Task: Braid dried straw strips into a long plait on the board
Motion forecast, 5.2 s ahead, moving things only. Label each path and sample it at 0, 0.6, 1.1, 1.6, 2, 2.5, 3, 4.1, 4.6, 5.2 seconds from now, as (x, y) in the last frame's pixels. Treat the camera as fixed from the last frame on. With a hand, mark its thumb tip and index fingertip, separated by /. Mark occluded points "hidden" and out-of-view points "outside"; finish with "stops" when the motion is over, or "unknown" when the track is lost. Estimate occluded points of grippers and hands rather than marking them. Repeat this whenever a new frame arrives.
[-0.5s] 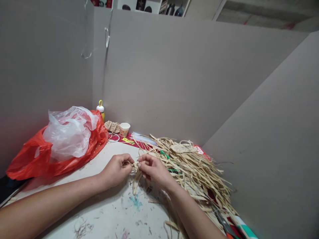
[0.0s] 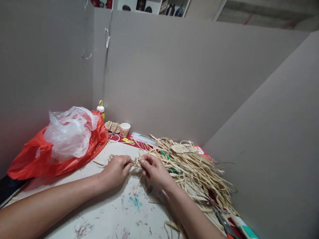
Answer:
braided straw plait: (137, 164) (139, 163) (141, 166) (142, 161) (143, 163) (146, 156) (140, 151) (141, 152) stops
left hand: (130, 164)/(131, 171) (132, 168)/(137, 165) (136, 170)/(142, 166) (138, 169)/(139, 160) (138, 170)/(141, 161) (148, 163)/(148, 161) (141, 153)/(142, 152) (141, 154)/(142, 154) unknown
right hand: (140, 159)/(142, 164) (141, 159)/(144, 163) (143, 159)/(147, 163) (145, 155)/(147, 160) (145, 156)/(148, 160) (144, 149)/(147, 152) (140, 144)/(141, 143) (140, 145)/(141, 144) (144, 150)/(147, 154) (143, 159)/(144, 158)

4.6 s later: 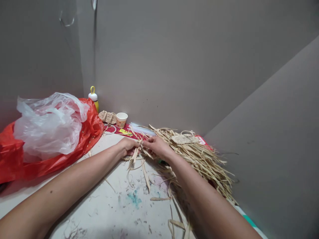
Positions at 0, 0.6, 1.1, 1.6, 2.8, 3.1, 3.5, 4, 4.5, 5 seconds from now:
right hand: (142, 143)/(145, 148) (141, 152)/(143, 151) (139, 147)/(144, 152) (138, 148)/(141, 149) (138, 146)/(142, 149) (138, 145)/(142, 149) (140, 147)/(142, 149) stops

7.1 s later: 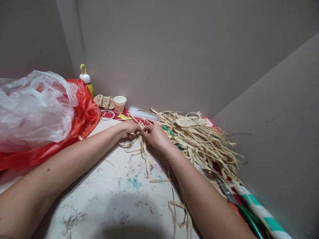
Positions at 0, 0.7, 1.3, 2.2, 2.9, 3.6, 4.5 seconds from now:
wide dried straw strip: hidden hidden hidden (203, 158) (193, 162) (147, 148) (145, 148)
right hand: (144, 134)/(143, 136) (142, 136)/(140, 138) (159, 117)/(159, 122) (204, 152)/(200, 152) (191, 141)/(193, 138) (140, 132)/(146, 138) (144, 126)/(145, 129)

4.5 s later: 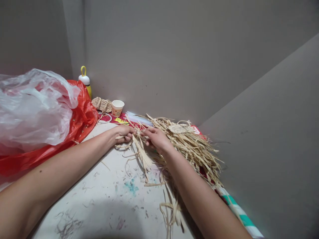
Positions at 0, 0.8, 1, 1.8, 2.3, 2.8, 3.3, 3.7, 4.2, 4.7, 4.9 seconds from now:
braided straw plait: (137, 133) (137, 133) (137, 132) (137, 133) (137, 131) (137, 130) (140, 129) (144, 129) (146, 125) (158, 121) (184, 114)
wide dried straw strip: (143, 153) (141, 153) (141, 154) (132, 157) (131, 157) hidden hidden hidden hidden hidden hidden
left hand: (136, 134)/(135, 132) (138, 134)/(138, 133) (139, 134)/(139, 133) (137, 137)/(139, 137) (138, 135)/(140, 137) (135, 135)/(136, 136) (137, 134)/(140, 138) (141, 135)/(144, 134) (142, 137)/(141, 137) (135, 119)/(139, 117) (136, 127)/(138, 124)

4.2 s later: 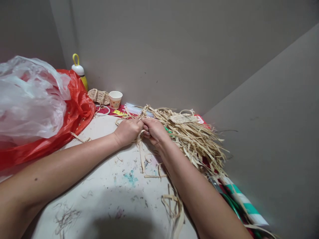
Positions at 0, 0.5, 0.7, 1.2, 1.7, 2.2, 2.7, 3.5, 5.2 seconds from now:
braided straw plait: (143, 116) (155, 110) (183, 100) (195, 99) (164, 116) (144, 122) (137, 122) (135, 124) (137, 127)
long thin straw strip: hidden hidden (140, 141) (141, 139) (137, 149) (140, 161) (140, 161) (137, 165) (137, 165)
left hand: (140, 128)/(139, 128) (132, 110)/(136, 107) (133, 118)/(136, 115) (133, 127)/(136, 123) (134, 131)/(138, 132) (139, 119)/(139, 120) (136, 118)/(135, 119) (131, 121)/(133, 122) (137, 128)/(134, 130)
right hand: (139, 119)/(147, 125) (160, 112)/(160, 116) (186, 104)/(190, 112) (200, 105)/(205, 113) (167, 115)/(171, 124) (147, 127)/(153, 131) (136, 126)/(139, 130) (138, 130)/(139, 131) (137, 129)/(138, 129)

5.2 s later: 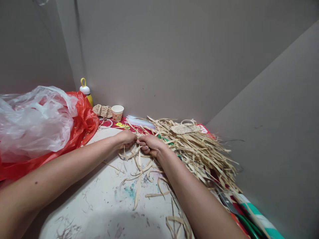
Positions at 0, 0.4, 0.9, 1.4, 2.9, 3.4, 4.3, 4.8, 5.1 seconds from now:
curved dried straw strip: hidden hidden hidden hidden (178, 211) (178, 211) (178, 222) (180, 219) (185, 193)
right hand: (138, 141)/(139, 141) (137, 141)/(139, 144) (140, 143)/(144, 147) (137, 146)/(137, 153) (147, 139)/(150, 142) (160, 119)/(155, 122) (176, 221)/(176, 225) (161, 185)/(163, 189) (167, 168)/(169, 170)

